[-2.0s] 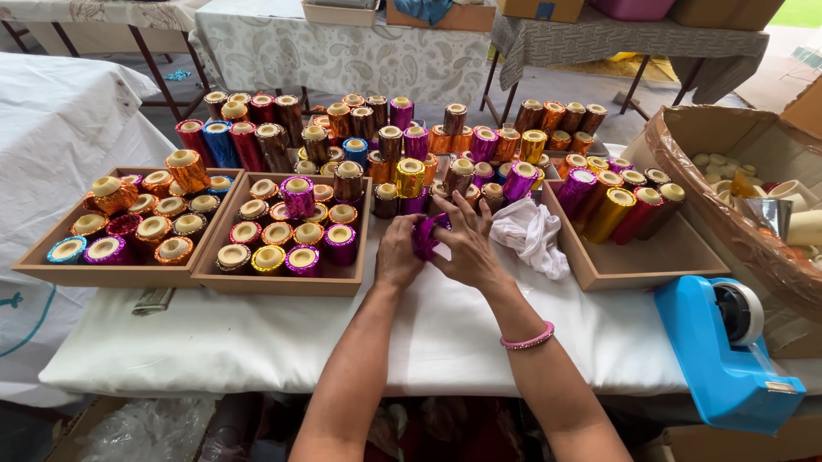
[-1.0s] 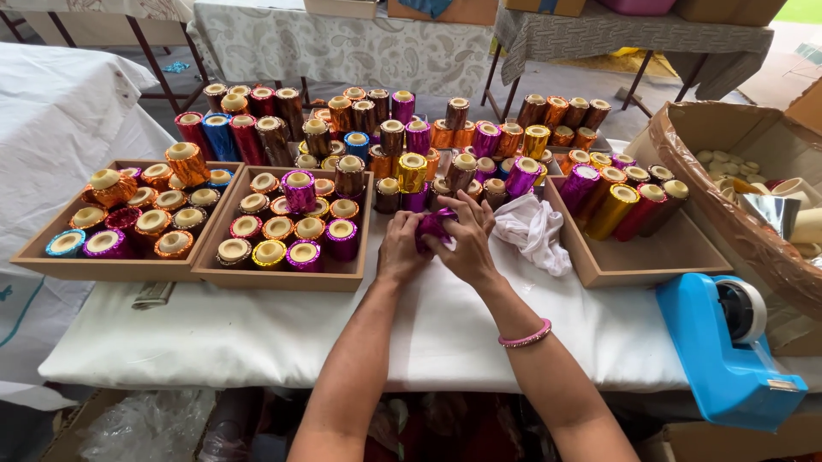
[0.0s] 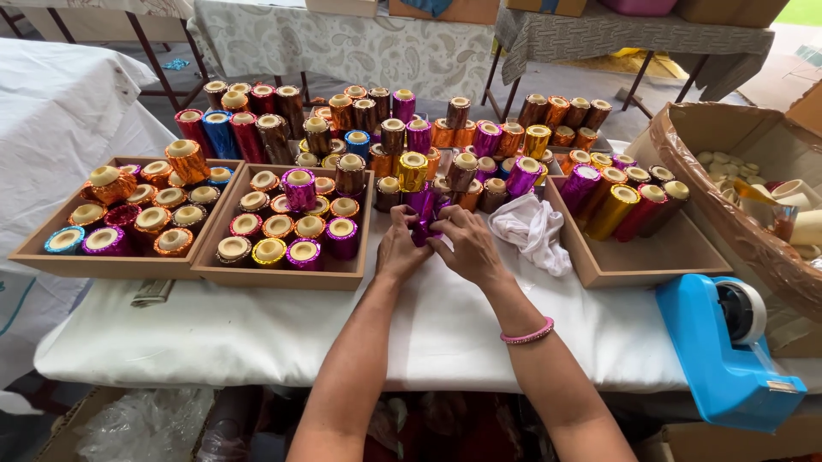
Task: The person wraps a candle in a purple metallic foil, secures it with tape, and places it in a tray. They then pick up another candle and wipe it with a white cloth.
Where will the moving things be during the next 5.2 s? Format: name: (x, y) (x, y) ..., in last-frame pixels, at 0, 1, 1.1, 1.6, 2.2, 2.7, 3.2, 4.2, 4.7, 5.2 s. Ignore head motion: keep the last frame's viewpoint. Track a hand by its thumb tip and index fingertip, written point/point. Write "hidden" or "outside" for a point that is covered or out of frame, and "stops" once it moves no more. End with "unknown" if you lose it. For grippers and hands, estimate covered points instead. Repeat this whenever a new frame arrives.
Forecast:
purple foil-wrapped candle: (424, 225) (433, 231) (433, 231) (433, 235) (435, 234) (434, 234) (433, 231) (441, 236) (433, 230) (430, 228)
left hand: (437, 240)/(408, 210) (436, 242)/(429, 222) (439, 246)/(429, 228) (441, 249)/(436, 228) (440, 248)/(439, 230) (440, 250)/(438, 230) (442, 248)/(436, 229) (448, 245)/(442, 234) (443, 239)/(435, 229) (440, 239)/(431, 229)
right hand: (430, 240)/(432, 227) (429, 243)/(439, 231) (430, 240)/(445, 218) (431, 242)/(446, 222) (432, 243)/(444, 232) (431, 244)/(441, 230) (431, 243)/(442, 237) (606, 154)/(626, 132) (806, 252)/outside unknown

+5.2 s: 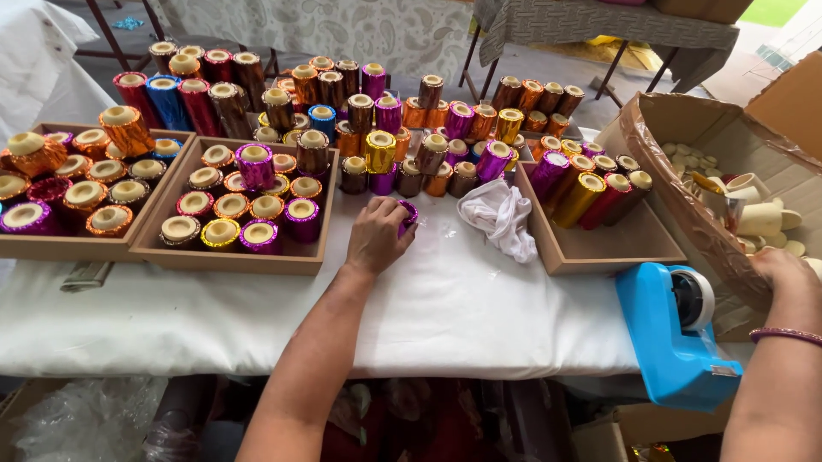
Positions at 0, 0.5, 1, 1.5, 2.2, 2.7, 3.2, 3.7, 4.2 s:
small cream wax disc: hidden hidden hidden hidden (767, 244) (788, 245) (520, 183) (410, 215) (405, 213)
left hand: (415, 229)/(407, 217) (413, 228)/(404, 219) (413, 230)/(403, 220) (414, 230)/(403, 220) (418, 229)/(409, 218) (424, 234)/(416, 223) (424, 229)/(413, 226) (413, 233)/(390, 178) (414, 238)/(403, 213)

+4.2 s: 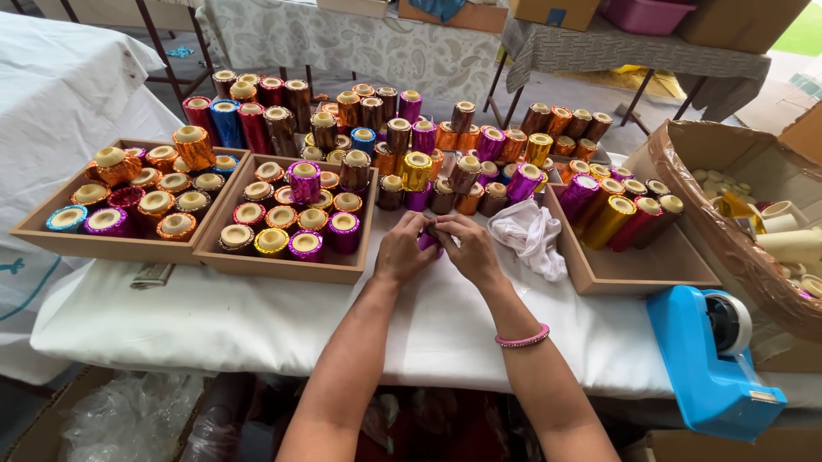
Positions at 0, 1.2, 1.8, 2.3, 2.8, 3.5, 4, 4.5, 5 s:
purple foil-wrapped candle: (430, 239) (431, 238) (437, 232) (365, 194) (285, 191) (278, 226) stops
cardboard box of foil scraps: (683, 424) (683, 424) (683, 424) (683, 424) (683, 424) (683, 424) (683, 424) outside outside
small cream wax disc: (432, 223) (435, 228) (438, 225) (370, 181) (284, 180) hidden hidden hidden hidden
left hand: (439, 247)/(430, 224) (440, 240)/(430, 223) (437, 253)/(423, 193) (447, 243)/(433, 210) (454, 254)/(448, 229) (445, 249)/(443, 229) (443, 252)/(438, 227) (452, 282)/(447, 258) (446, 281)/(440, 258)
right hand: (437, 233)/(436, 225) (444, 231)/(437, 218) (434, 238)/(446, 207) (362, 201)/(377, 163) (281, 204)/(285, 167) (414, 250)/(418, 222) outside outside outside

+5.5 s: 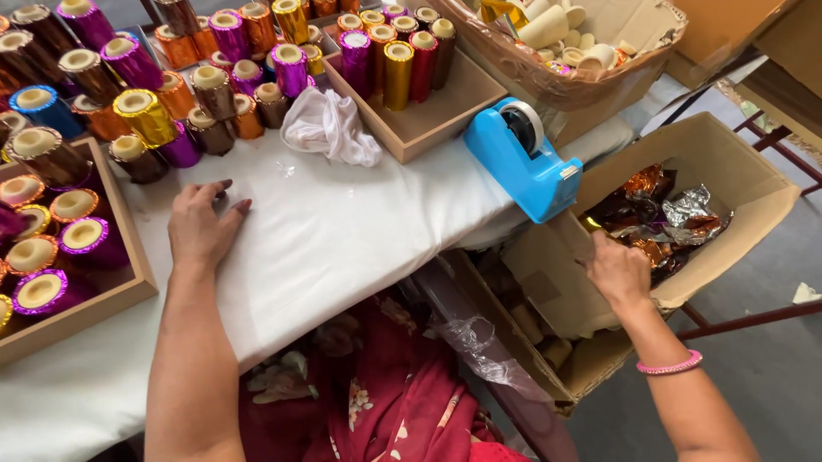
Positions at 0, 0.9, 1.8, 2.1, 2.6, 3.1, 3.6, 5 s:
plain cream candle: hidden hidden hidden (452, 257) (231, 176) (244, 154) (256, 181) (210, 141)
white cloth: (329, 127) (329, 127) (329, 127) (329, 127) (329, 127) (310, 135) (221, 119) (197, 155)
cardboard box of foil scraps: (652, 225) (539, 250) stops
left hand: (247, 205)/(227, 184) (255, 213)/(236, 192) (257, 200)/(235, 178) (284, 188)/(270, 170) (225, 150)/(214, 129) (228, 130)/(212, 129) (226, 143)/(245, 133) (187, 152)/(199, 132)
right hand: (590, 256)/(599, 243) (504, 309)/(496, 292) (552, 314)/(550, 287) (478, 270)/(464, 230) (245, 114)/(250, 102) (298, 141)/(296, 131) (219, 146)/(213, 127) (212, 192)/(198, 164)

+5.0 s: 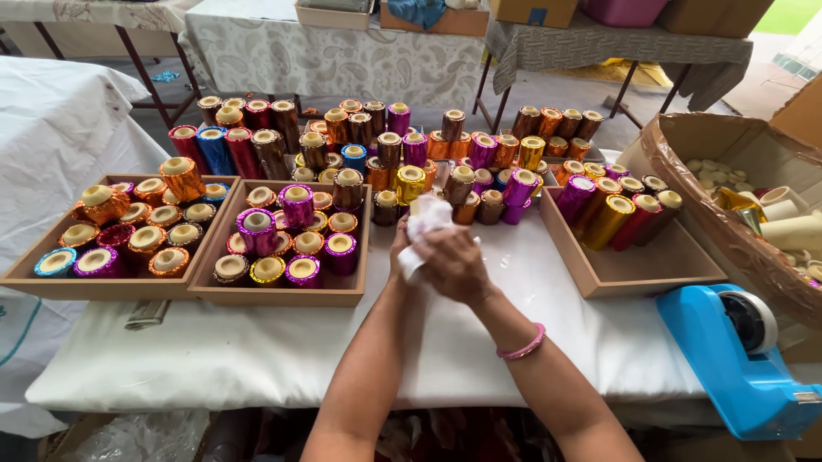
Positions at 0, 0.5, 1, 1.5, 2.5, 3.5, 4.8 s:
plain cream candle: (421, 218) (457, 256) (429, 222) (453, 245) (436, 235) (453, 245) hidden
white cloth: (426, 231) (470, 211) (447, 224) (473, 217) (449, 246) (471, 222) (451, 210)
left hand: (404, 220)/(416, 209) (456, 235)/(464, 234) (410, 218)/(425, 209) (459, 236)/(451, 213) (434, 217)/(428, 205) (448, 228)/(461, 237) (422, 215)/(445, 212)
right hand: (418, 259)/(422, 236) (478, 208)/(479, 205) (430, 250)/(422, 234) (476, 209)/(470, 210) (460, 217)/(453, 205) (483, 207)/(489, 207) (436, 237)/(428, 216)

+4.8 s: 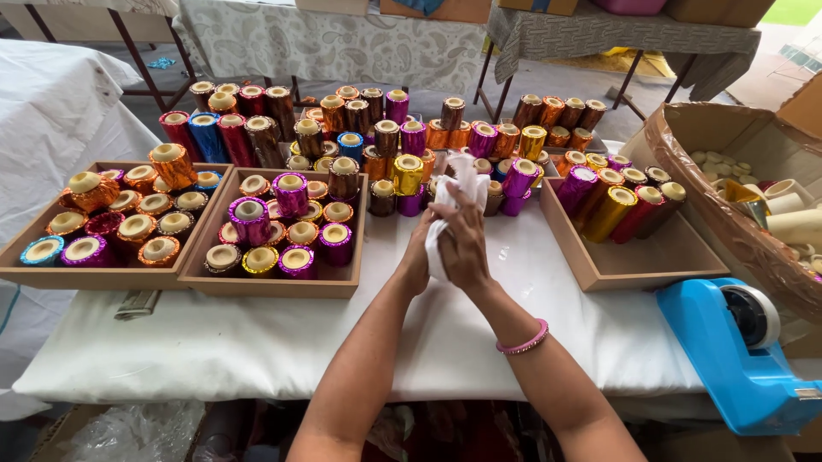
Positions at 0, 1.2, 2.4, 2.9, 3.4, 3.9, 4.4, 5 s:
plain cream candle: hidden (459, 245) (436, 223) (460, 242) (410, 223) (434, 226) (457, 229) (414, 213)
white cloth: (457, 203) (469, 201) (457, 201) (468, 193) (436, 242) (461, 221) (456, 201) (427, 227)
left hand: (425, 208)/(448, 205) (461, 225)/(469, 219) (432, 209)/(436, 200) (463, 227)/(463, 214) (401, 203)/(385, 194) (466, 239)/(445, 214) (464, 249)/(447, 212) (396, 204)/(401, 192)
right hand: (439, 230)/(431, 209) (469, 209)/(470, 195) (457, 219)/(459, 196) (478, 207)/(466, 196) (429, 235)/(421, 214) (459, 225)/(460, 209) (478, 200)/(452, 201) (423, 240)/(423, 214)

